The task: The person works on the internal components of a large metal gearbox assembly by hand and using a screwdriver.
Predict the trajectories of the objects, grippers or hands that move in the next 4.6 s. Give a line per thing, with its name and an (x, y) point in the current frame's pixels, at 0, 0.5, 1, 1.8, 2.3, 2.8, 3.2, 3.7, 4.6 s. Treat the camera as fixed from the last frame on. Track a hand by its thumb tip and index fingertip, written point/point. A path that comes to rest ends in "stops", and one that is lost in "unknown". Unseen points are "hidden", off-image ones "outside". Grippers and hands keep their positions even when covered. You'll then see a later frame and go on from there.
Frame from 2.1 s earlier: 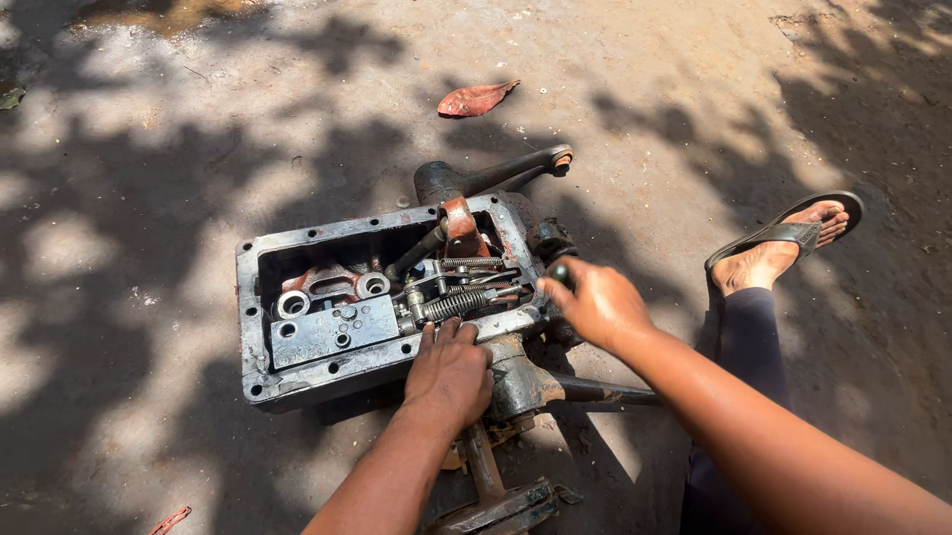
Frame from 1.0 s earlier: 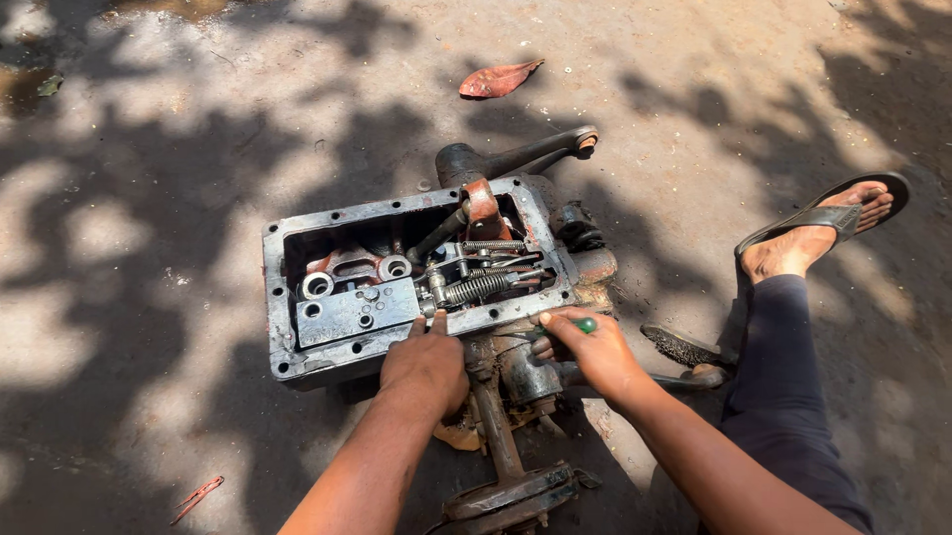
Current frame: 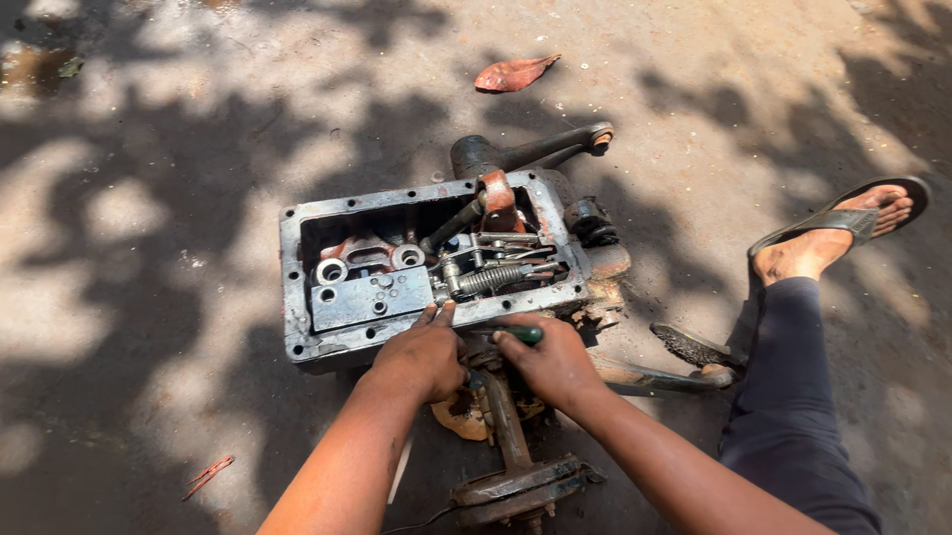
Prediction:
green-handled screwdriver: (519, 334) (537, 346) (541, 328) (541, 308) (542, 303) (562, 321) (550, 361) (547, 342) (581, 353)
right hand: (500, 344)/(499, 329) (522, 354)/(511, 333) (520, 340)/(510, 329) (515, 319)/(505, 333) (511, 315)/(503, 330) (539, 319)/(532, 339) (530, 347)/(524, 363) (528, 335)/(530, 341) (557, 338)/(540, 348)

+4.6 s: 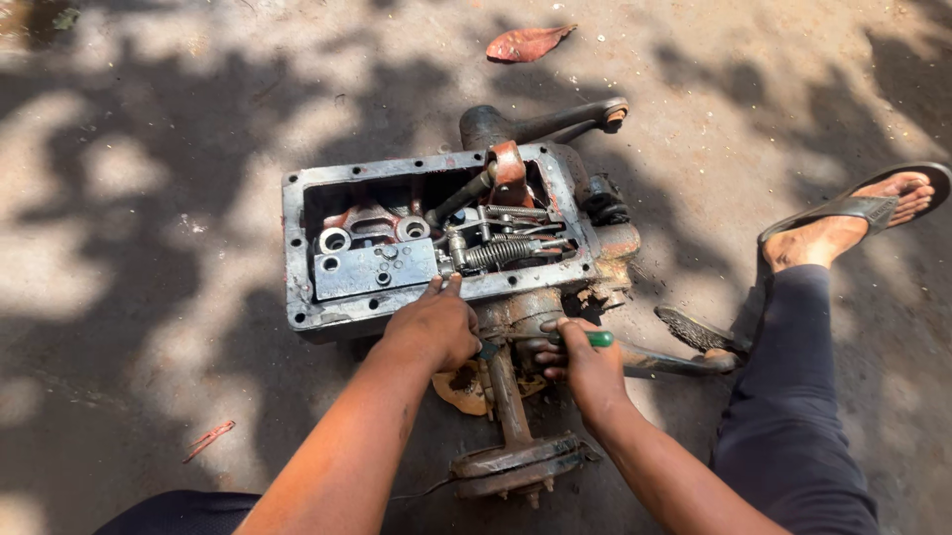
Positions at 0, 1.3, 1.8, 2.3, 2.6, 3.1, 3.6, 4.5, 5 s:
green-handled screwdriver: (589, 339) (499, 352) (545, 345) (563, 331) (524, 325) (524, 311) (574, 326) (549, 323) (535, 294)
right hand: (566, 323)/(548, 332) (486, 346)/(484, 333) (526, 353)/(511, 339) (533, 333)/(529, 330) (508, 330)/(513, 324) (504, 320)/(516, 329) (542, 324)/(549, 338) (524, 332)/(537, 325) (520, 311)/(521, 313)

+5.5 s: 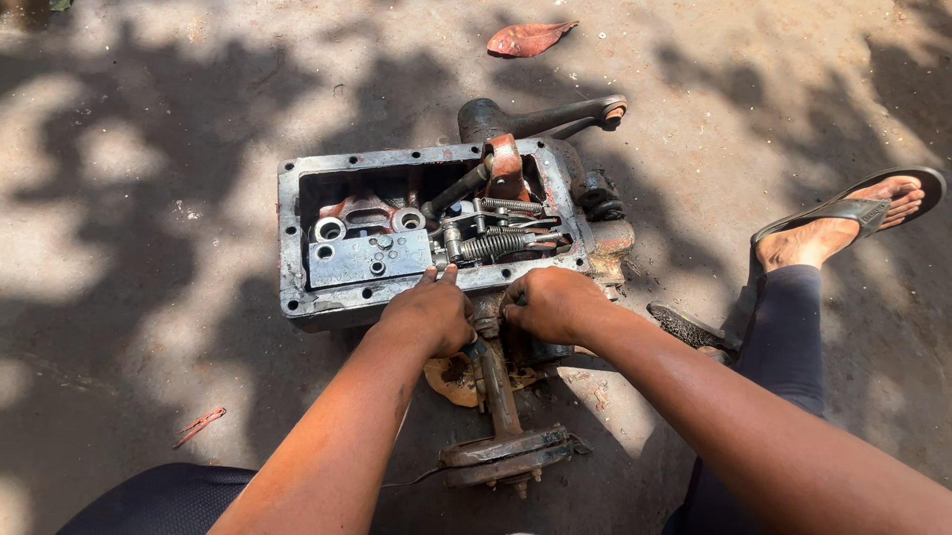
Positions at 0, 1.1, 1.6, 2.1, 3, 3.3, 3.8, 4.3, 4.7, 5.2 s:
green-handled screwdriver: (518, 300) (504, 284) (501, 302) (513, 310) (514, 378) (541, 429) (594, 378) (591, 351) (578, 345) (579, 323)
left hand: (467, 339)/(474, 316) (462, 338)/(472, 316) (456, 337)/(469, 316) (455, 335)/(469, 316) (464, 331)/(475, 315) (457, 331)/(471, 315) (448, 326)/(468, 310) (453, 338)/(461, 326) (449, 338)/(455, 327) (450, 334)/(468, 319)
right hand: (507, 320)/(508, 314) (500, 316)/(510, 316) (506, 327)/(512, 329) (508, 329)/(517, 327) (512, 388)/(511, 359) (533, 437)/(526, 410) (592, 385)/(587, 378) (585, 360)/(589, 339) (573, 356)/(568, 329) (586, 335)/(578, 313)

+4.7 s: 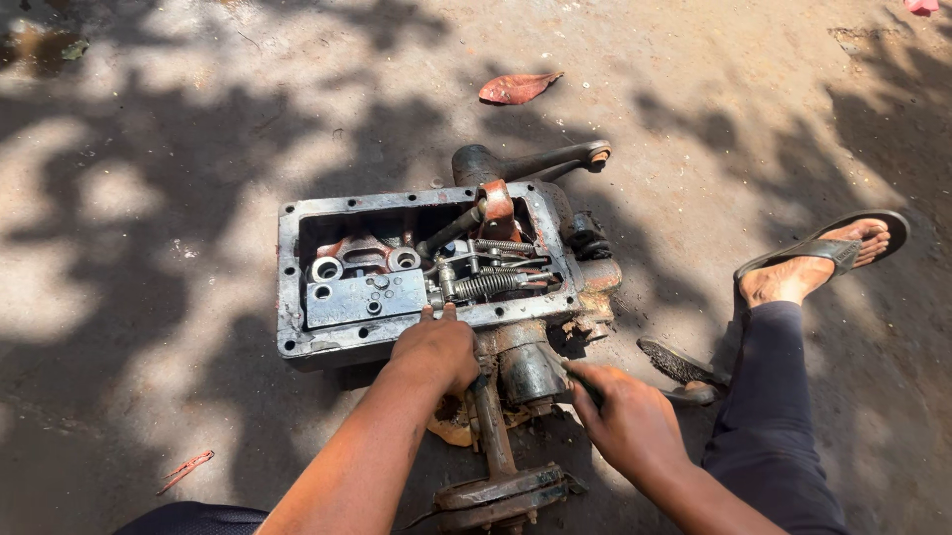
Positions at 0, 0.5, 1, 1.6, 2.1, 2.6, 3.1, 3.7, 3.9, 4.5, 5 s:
green-handled screwdriver: (577, 379) (577, 356) (591, 340) (564, 344) (565, 336) (578, 337) (577, 338) (581, 336) (570, 337) (561, 338) (559, 335)
left hand: (451, 372)/(456, 360) (452, 368)/(469, 353) (451, 368)/(459, 346) (451, 372)/(450, 359) (454, 372)/(455, 349) (454, 370)/(454, 349) (448, 367)/(453, 359) (453, 367)/(461, 352) (454, 364)/(456, 339) (454, 365)/(455, 340) (442, 367)/(448, 361)
right hand: (572, 389)/(567, 363) (584, 368)/(576, 347) (595, 342)/(603, 332) (568, 354)/(573, 341) (561, 340)/(567, 331) (582, 347)/(582, 332) (583, 340)/(580, 333) (587, 338)/(582, 336) (579, 338)/(574, 337) (565, 340)/(562, 335) (559, 337)/(561, 327)

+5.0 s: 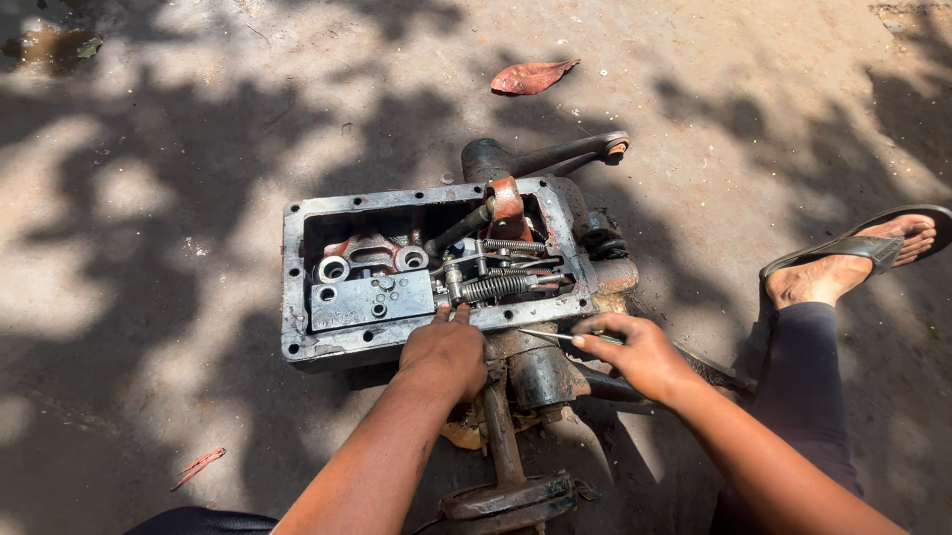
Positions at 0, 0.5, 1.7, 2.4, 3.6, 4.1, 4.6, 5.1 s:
green-handled screwdriver: (574, 339) (539, 354) (531, 342) (527, 336) (519, 343) (487, 366) (587, 371) (622, 534)
small flat blue-grey scraper blade: hidden hidden hidden hidden hidden hidden (473, 333) (520, 348)
left hand: (453, 373)/(459, 366) (461, 363)/(461, 328) (454, 359)/(453, 326) (435, 328)/(435, 323) (441, 331)/(438, 329) (445, 330)/(445, 326) (462, 326)/(449, 323) (510, 336)/(515, 344)
right hand: (575, 342)/(576, 331) (542, 359)/(553, 352) (538, 353)/(534, 337) (527, 340)/(530, 334) (517, 345)/(529, 346) (486, 375)/(495, 367) (588, 397)/(596, 373) (549, 363)/(541, 363)

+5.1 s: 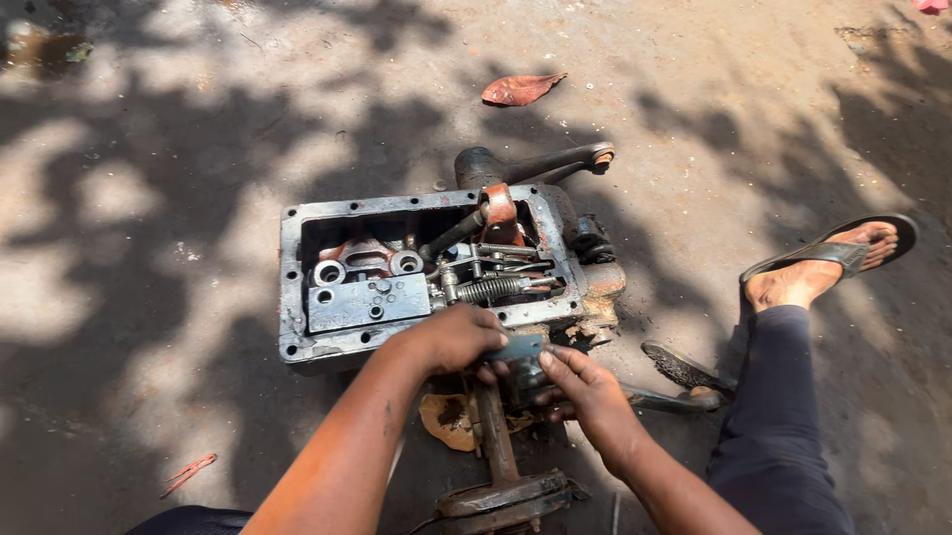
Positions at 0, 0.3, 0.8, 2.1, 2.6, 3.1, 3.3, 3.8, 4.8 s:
small flat blue-grey scraper blade: (516, 348) (538, 346) (520, 353) (491, 332) (497, 338) (506, 342) (498, 341) (503, 330) (505, 336)
left hand: (506, 336)/(511, 345) (512, 348)/(510, 358) (455, 327)/(435, 321) (441, 332)/(441, 312) (441, 334)/(439, 312) (444, 331)/(436, 312) (450, 335)/(435, 317) stops
right hand: (545, 362)/(536, 362) (543, 338)/(535, 351) (517, 347)/(519, 362) (476, 336)/(497, 345) (483, 338)/(503, 346) (491, 345)/(512, 342) (484, 346)/(502, 362) (492, 332)/(507, 353) (494, 330)/(511, 343)

